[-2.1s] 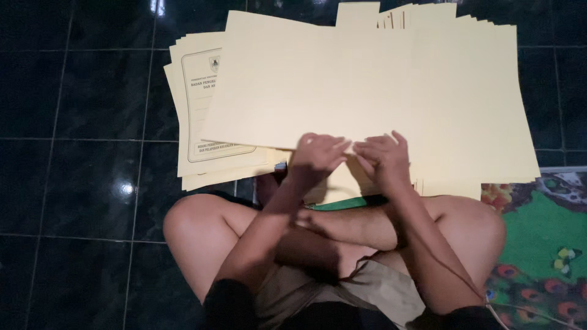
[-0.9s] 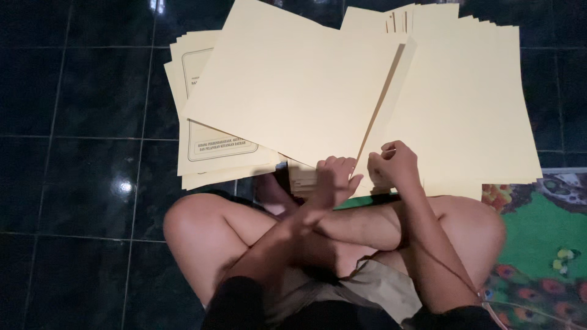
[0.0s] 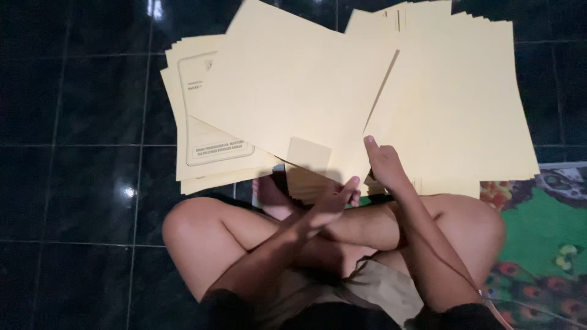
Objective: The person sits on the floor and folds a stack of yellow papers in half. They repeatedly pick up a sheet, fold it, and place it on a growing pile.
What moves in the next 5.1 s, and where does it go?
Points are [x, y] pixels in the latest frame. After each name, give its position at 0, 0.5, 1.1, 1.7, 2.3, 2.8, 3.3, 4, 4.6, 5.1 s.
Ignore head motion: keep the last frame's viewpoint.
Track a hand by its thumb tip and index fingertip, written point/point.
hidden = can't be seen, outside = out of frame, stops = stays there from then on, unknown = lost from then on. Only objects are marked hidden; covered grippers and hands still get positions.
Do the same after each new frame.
yellow paper folder: [303, 93] [334, 87] [328, 84] [331, 84] [319, 81] [323, 87] [336, 86] [354, 90] [352, 86] [361, 93]
left hand: [359, 176]/[357, 202] [348, 173]/[338, 186] [316, 148]/[329, 173] [340, 148]/[348, 166] [326, 163]/[329, 144] [328, 152]/[324, 139] [307, 141]/[301, 141] [330, 160]/[327, 158] [337, 168]/[346, 167] [340, 161]/[348, 172]
right hand: [366, 139]/[369, 165] [402, 125]/[381, 152] [398, 127]/[380, 146] [402, 143]/[378, 169] [398, 138]/[374, 164] [392, 149]/[407, 133] [364, 159]/[380, 162] [373, 144]/[384, 150] [351, 150]/[361, 168] [367, 148]/[353, 174]

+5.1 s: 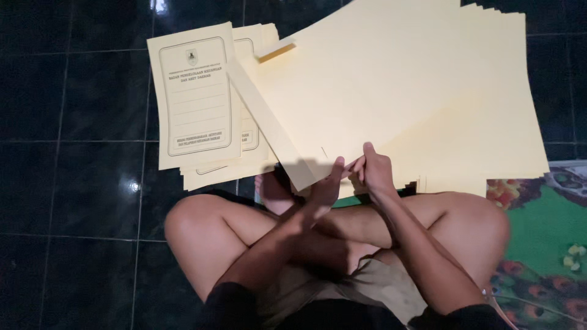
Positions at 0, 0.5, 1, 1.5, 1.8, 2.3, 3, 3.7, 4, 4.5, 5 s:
yellow paper folder: [362, 87] [370, 87] [363, 89] [317, 90] [323, 94] [361, 95] [361, 101] [335, 103] [321, 105] [349, 109] [349, 134]
left hand: [341, 157]/[349, 167] [311, 146]/[321, 143] [341, 149]/[347, 161] [347, 163]/[350, 165] [342, 160]/[342, 173] [355, 162]/[351, 173] [324, 147]/[332, 164] [324, 137]/[323, 156] [325, 139]/[323, 146] [296, 132]/[293, 117] [299, 146]/[282, 109]
right hand: [369, 144]/[354, 170] [405, 133]/[397, 147] [392, 134]/[409, 130] [336, 165]/[343, 140] [366, 141]/[369, 143] [369, 135]/[363, 164] [375, 135]/[360, 161] [394, 136]/[379, 151] [398, 140]/[365, 151] [488, 125]/[432, 99] [379, 157]/[394, 133]

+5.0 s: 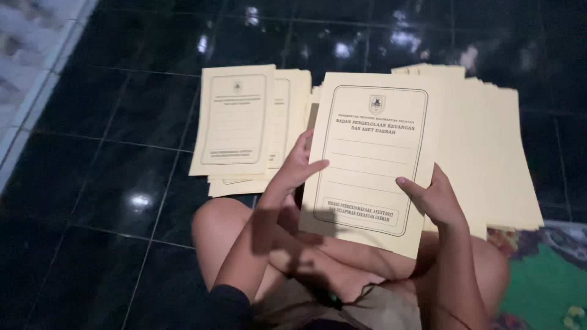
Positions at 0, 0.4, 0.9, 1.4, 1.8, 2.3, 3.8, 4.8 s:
yellow paper folder: [370, 160] [295, 136] [232, 138] [242, 139] stops
yellow paper folder: [463, 147] [463, 147] [463, 147] [463, 147] [433, 156] [432, 150] [346, 124] [343, 124]
left hand: [327, 163]/[315, 133] [265, 139]/[250, 113] [215, 141]/[203, 124] [320, 147]/[319, 134] [369, 212]/[354, 166] [351, 210]/[354, 185] [369, 180]/[364, 177] [353, 165]/[347, 177]
right hand: [395, 181]/[408, 164] [336, 147]/[347, 125] [271, 157]/[277, 137] [340, 179]/[346, 158] [383, 227]/[405, 175] [407, 213]/[397, 182] [345, 159]/[346, 169] [370, 179]/[364, 199]

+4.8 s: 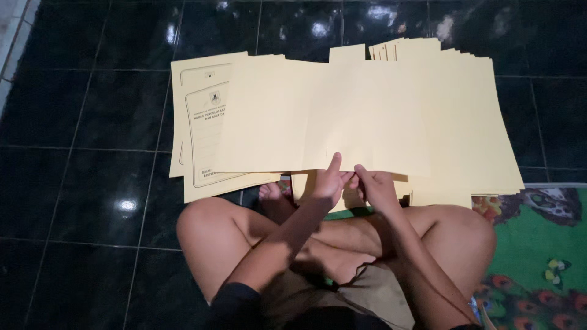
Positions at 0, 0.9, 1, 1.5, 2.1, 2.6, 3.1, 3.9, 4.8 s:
yellow paper folder: [321, 117] [324, 114] [353, 122] [337, 103] [335, 103] [331, 105] [329, 100] [333, 106] [305, 102]
left hand: [339, 153]/[334, 165] [323, 152]/[314, 148] [310, 151]/[307, 137] [239, 126]/[272, 123] [316, 165]/[314, 161] [320, 171]/[320, 163] [323, 161]/[316, 153] [294, 156]/[321, 167] [314, 153]/[308, 163]
right hand: [357, 165]/[352, 187] [459, 169]/[413, 161] [454, 167]/[416, 169] [394, 163]/[396, 172] [381, 163]/[384, 172] [367, 162]/[371, 169] [385, 154]/[379, 169] [380, 154]/[362, 176] [414, 171]/[368, 164]

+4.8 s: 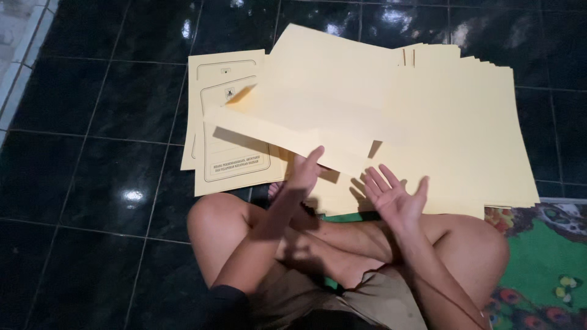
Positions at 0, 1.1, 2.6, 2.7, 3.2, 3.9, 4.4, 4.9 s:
yellow paper folder: [321, 101] [402, 122] [373, 116] [374, 112] [342, 113] [363, 99] [357, 120] [354, 118]
left hand: [327, 153]/[321, 162] [344, 162]/[306, 145] [330, 158]/[326, 155] [321, 156]/[311, 147] [340, 181]/[337, 178] [321, 158]/[312, 142] [322, 156]/[314, 142] [346, 188]/[338, 161]
right hand: [428, 176]/[381, 167] [391, 182]/[408, 173] [426, 162]/[414, 164] [431, 163]/[433, 166] [319, 172]/[314, 153] [361, 157]/[361, 142] [377, 152]/[390, 143] [380, 159]/[371, 168]

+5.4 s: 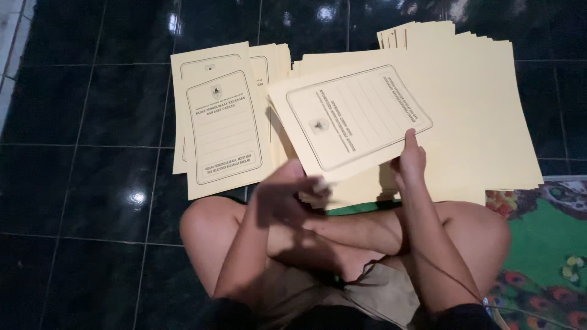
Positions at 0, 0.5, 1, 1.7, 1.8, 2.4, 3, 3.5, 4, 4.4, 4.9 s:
yellow paper folder: [353, 115] [325, 119] [351, 123] [343, 155] [343, 152] [277, 115] [212, 112] stops
yellow paper folder: [445, 119] [445, 119] [445, 119] [445, 119] [445, 119] [445, 119] [445, 119] [395, 125] [381, 114] [318, 97] [307, 116]
left hand: [323, 180]/[324, 178] [318, 171]/[313, 151] [293, 155]/[290, 156] [311, 152]/[278, 118] [307, 154]/[275, 115] [230, 129]/[212, 98] [325, 153]/[314, 137] [325, 151]/[309, 131] [299, 122]/[314, 127] [319, 121]/[316, 131] [316, 134]/[312, 127]
right hand: [409, 129]/[403, 145] [397, 143]/[379, 146] [466, 139]/[429, 124] [391, 157]/[386, 158] [402, 144]/[389, 144] [330, 125]/[332, 108] [325, 179]/[332, 151] [352, 195]/[351, 161] [380, 147]/[371, 147] [366, 154]/[362, 144] [374, 160]/[378, 178]

